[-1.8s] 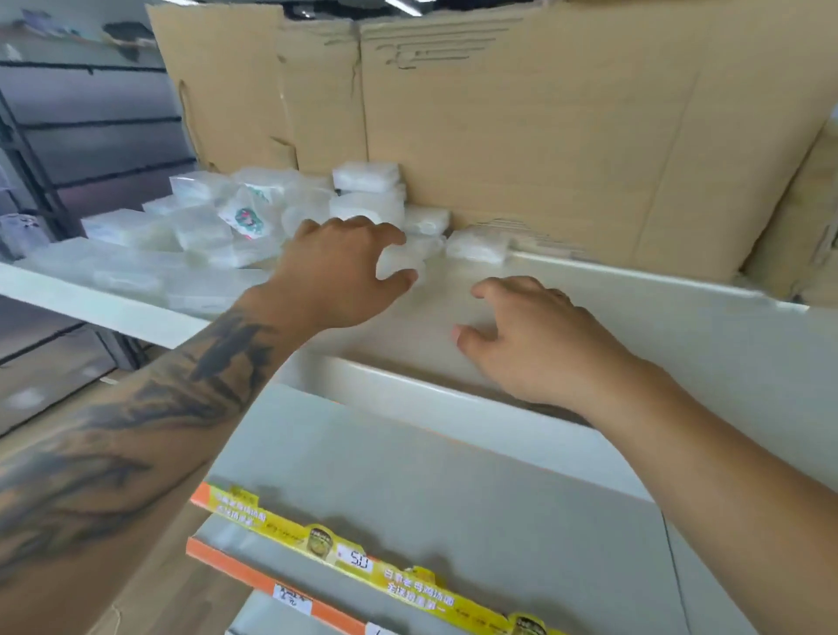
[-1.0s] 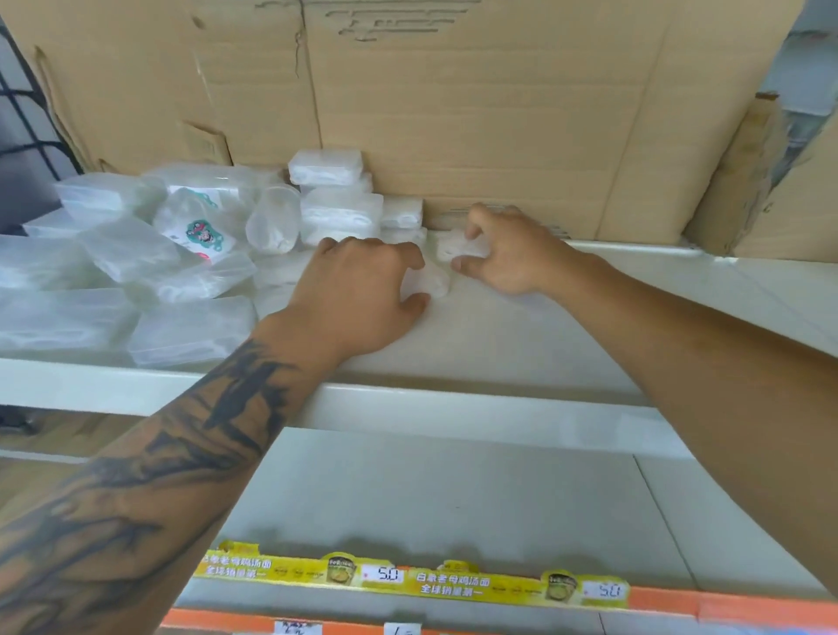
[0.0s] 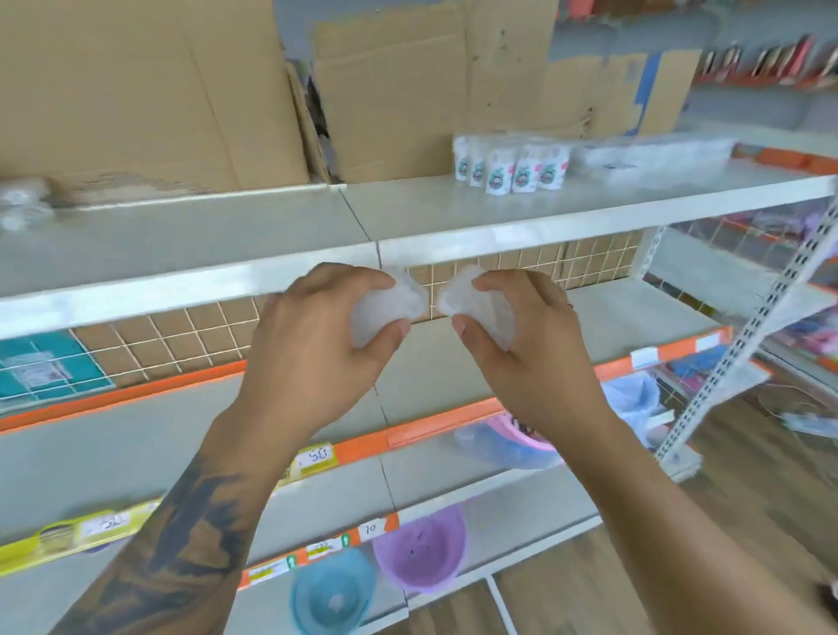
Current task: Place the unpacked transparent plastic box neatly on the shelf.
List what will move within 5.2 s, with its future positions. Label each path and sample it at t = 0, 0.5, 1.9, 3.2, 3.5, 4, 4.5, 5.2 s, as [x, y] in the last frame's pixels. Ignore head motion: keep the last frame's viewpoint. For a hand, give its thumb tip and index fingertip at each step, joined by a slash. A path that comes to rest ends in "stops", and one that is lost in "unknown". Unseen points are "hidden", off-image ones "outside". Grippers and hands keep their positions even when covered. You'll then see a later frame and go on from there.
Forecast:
clear rectangular plastic box: [389, 306] [615, 309] [697, 169] [705, 171] [694, 162] [674, 179] [662, 184] [725, 145]
clear rectangular plastic box: [477, 305] [709, 322] [727, 138] [743, 139] [728, 149] [669, 165] [661, 165] hidden
left hand: [402, 323]/[390, 285] [632, 323]/[618, 292] [724, 174]/[697, 148] [731, 160]/[718, 119] [724, 172]/[700, 144] [710, 181]/[662, 166] [680, 193]/[661, 175] [741, 123]/[716, 143]
right hand: [464, 321]/[478, 290] [676, 330]/[692, 301] [719, 139]/[712, 141] [745, 129]/[729, 129] [730, 173]/[712, 144] [669, 177]/[657, 166] [663, 176]/[648, 162] [738, 152]/[726, 141]

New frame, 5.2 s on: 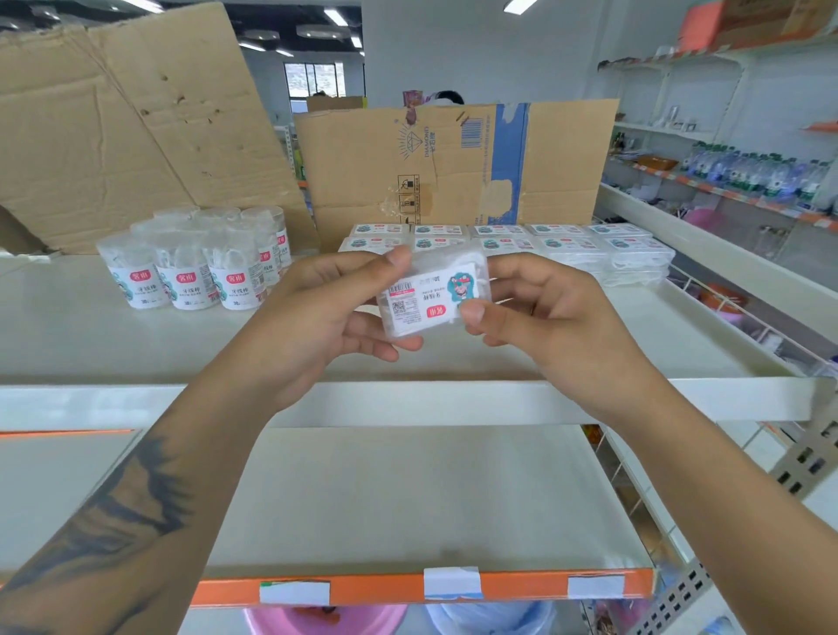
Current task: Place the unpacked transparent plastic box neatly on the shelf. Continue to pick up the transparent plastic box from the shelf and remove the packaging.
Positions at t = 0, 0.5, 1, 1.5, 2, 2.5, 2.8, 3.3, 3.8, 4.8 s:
clear rectangular plastic box: [435, 292] [470, 261] [481, 293] [521, 339] [532, 298] [515, 288] [512, 292] [520, 295] [520, 295] hidden
left hand: [403, 263]/[423, 285] [438, 300]/[452, 305] [442, 335]/[435, 228] [497, 390]/[496, 330] [468, 353]/[441, 327] [469, 355]/[445, 321] [467, 352]/[443, 328] [421, 438]/[399, 384] outside outside
right hand: [467, 310]/[468, 279] [499, 270]/[520, 241] [538, 286]/[521, 256] [541, 376]/[537, 308] [536, 314]/[534, 294] [527, 300]/[518, 276] [527, 301]/[515, 275] [490, 427]/[505, 375] outside outside

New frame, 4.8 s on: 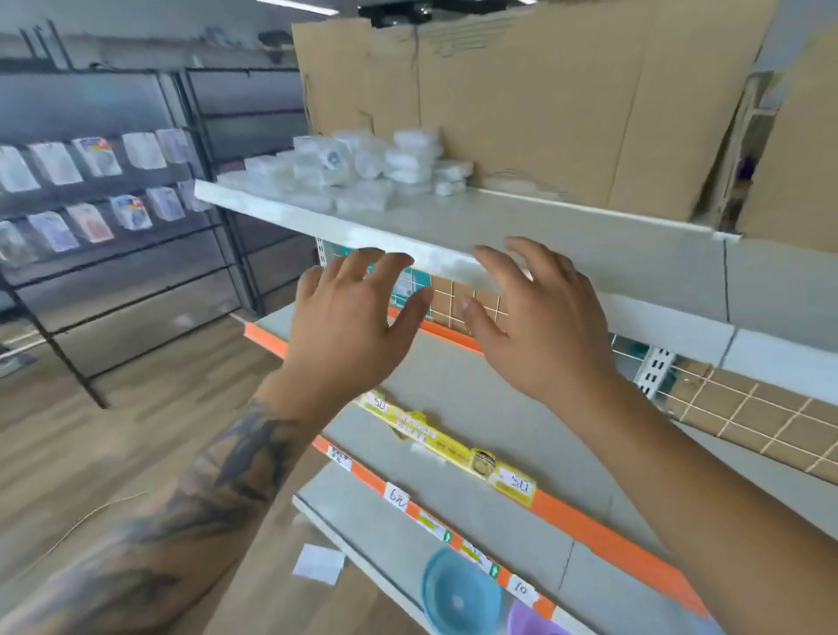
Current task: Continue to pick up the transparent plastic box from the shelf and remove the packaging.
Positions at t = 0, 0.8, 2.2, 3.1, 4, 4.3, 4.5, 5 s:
round clear plastic container with label: [333, 158] hidden [290, 123] [406, 504] outside outside outside hidden
clear rectangular plastic box: [409, 158] [409, 158] [396, 152] outside hidden outside hidden hidden
left hand: [421, 289]/[402, 265] [350, 157]/[353, 152] [312, 132]/[312, 110] [434, 522]/[434, 463] outside outside outside unknown
right hand: [471, 297]/[486, 255] [393, 179]/[414, 159] [381, 161]/[405, 142] outside unknown

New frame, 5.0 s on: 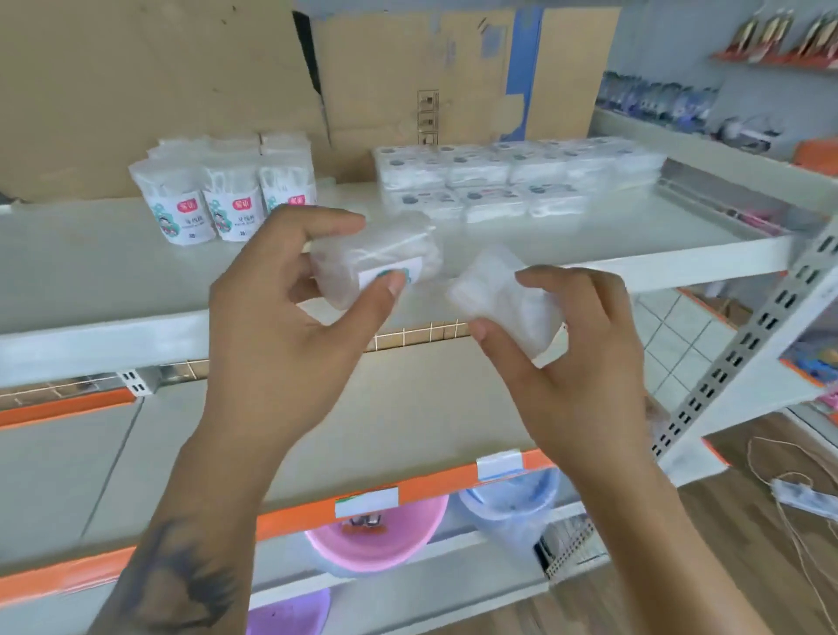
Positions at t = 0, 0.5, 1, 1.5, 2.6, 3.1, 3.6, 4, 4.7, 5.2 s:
round clear plastic container with label: [376, 261] [379, 234] [350, 241] [349, 251] [349, 251] [349, 251] [349, 251] [349, 251] [348, 238] [382, 186]
clear rectangular plastic box: [505, 300] [560, 232] [545, 223] [572, 200] [689, 209] [644, 204] [610, 190] stops
left hand: [393, 271]/[355, 226] [413, 233]/[390, 200] [395, 228]/[369, 180] [546, 195]/[543, 172] [672, 248]/[655, 190] [647, 275]/[595, 227] [643, 272]/[598, 229] [638, 256]/[596, 227] [354, 254]/[304, 221] [382, 217]/[377, 228]
right hand: [479, 329]/[518, 283] [551, 246]/[558, 216] [538, 224]/[543, 209] [607, 159]/[584, 181] [707, 238]/[692, 192] [646, 220]/[630, 190] [626, 200]/[599, 181] [603, 190]/[591, 161] [384, 253]/[377, 218] [394, 173]/[389, 131]

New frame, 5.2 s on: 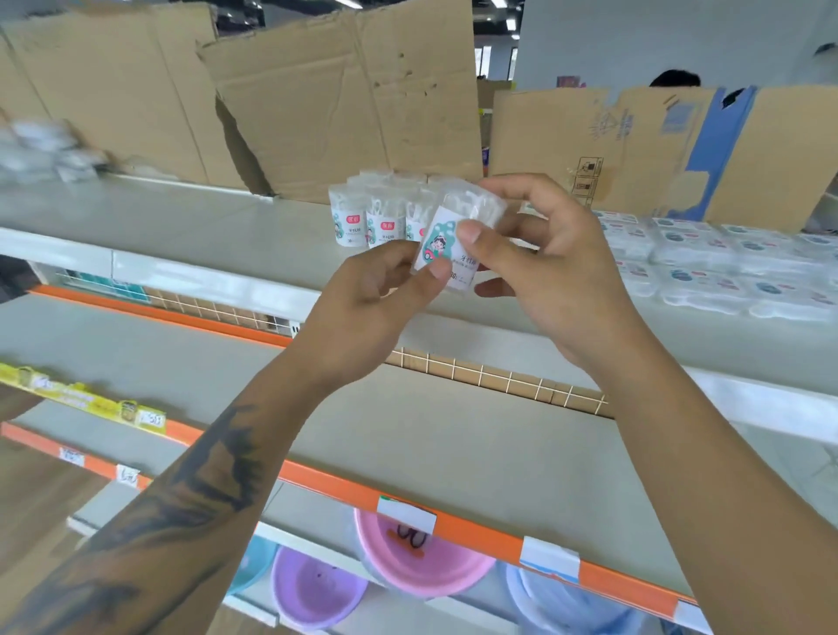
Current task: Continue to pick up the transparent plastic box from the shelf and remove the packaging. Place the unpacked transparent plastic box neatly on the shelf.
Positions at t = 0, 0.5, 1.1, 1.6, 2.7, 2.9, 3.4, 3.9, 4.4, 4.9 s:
round clear plastic container with label: [457, 234] [439, 262] [414, 244] stops
left hand: [444, 259]/[451, 268] [374, 294]/[361, 268] [302, 308]/[295, 283] [301, 310]/[293, 283] [11, 371]/[42, 336] outside outside outside outside outside
right hand: [464, 226]/[475, 193] [431, 268]/[445, 225] [407, 258]/[417, 211] [400, 264]/[424, 199] [60, 365]/[89, 322] outside outside outside [5, 135]/[31, 121] [4, 133]/[22, 121]

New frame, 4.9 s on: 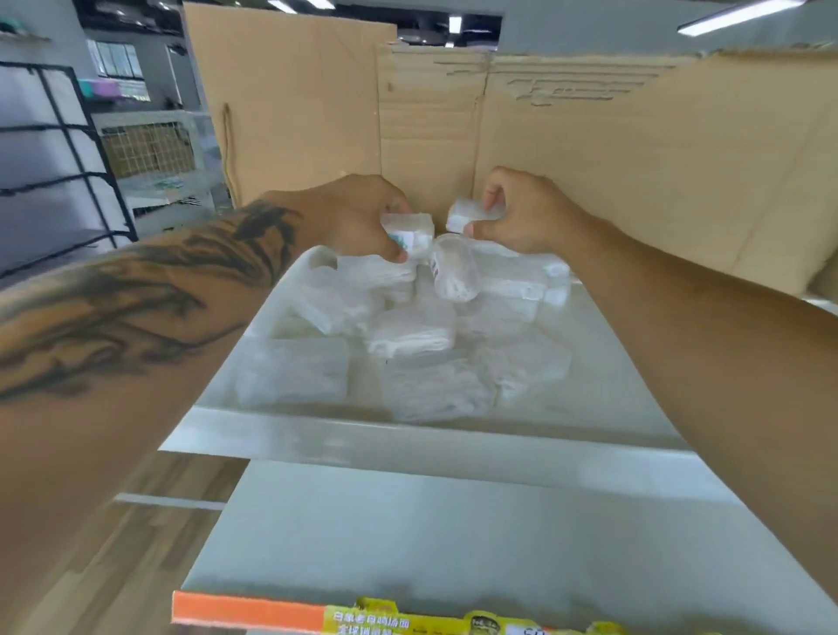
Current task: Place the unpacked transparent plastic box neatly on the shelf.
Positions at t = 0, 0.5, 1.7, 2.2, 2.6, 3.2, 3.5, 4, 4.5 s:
round clear plastic container with label: [407, 236] [550, 225] outside outside outside outside outside outside outside
clear rectangular plastic box: [474, 217] [637, 267] hidden outside outside outside outside outside outside
left hand: [408, 253]/[409, 217] [557, 256]/[538, 198] outside outside outside outside outside outside outside
right hand: [464, 231]/[487, 210] [629, 297]/[642, 255] unknown

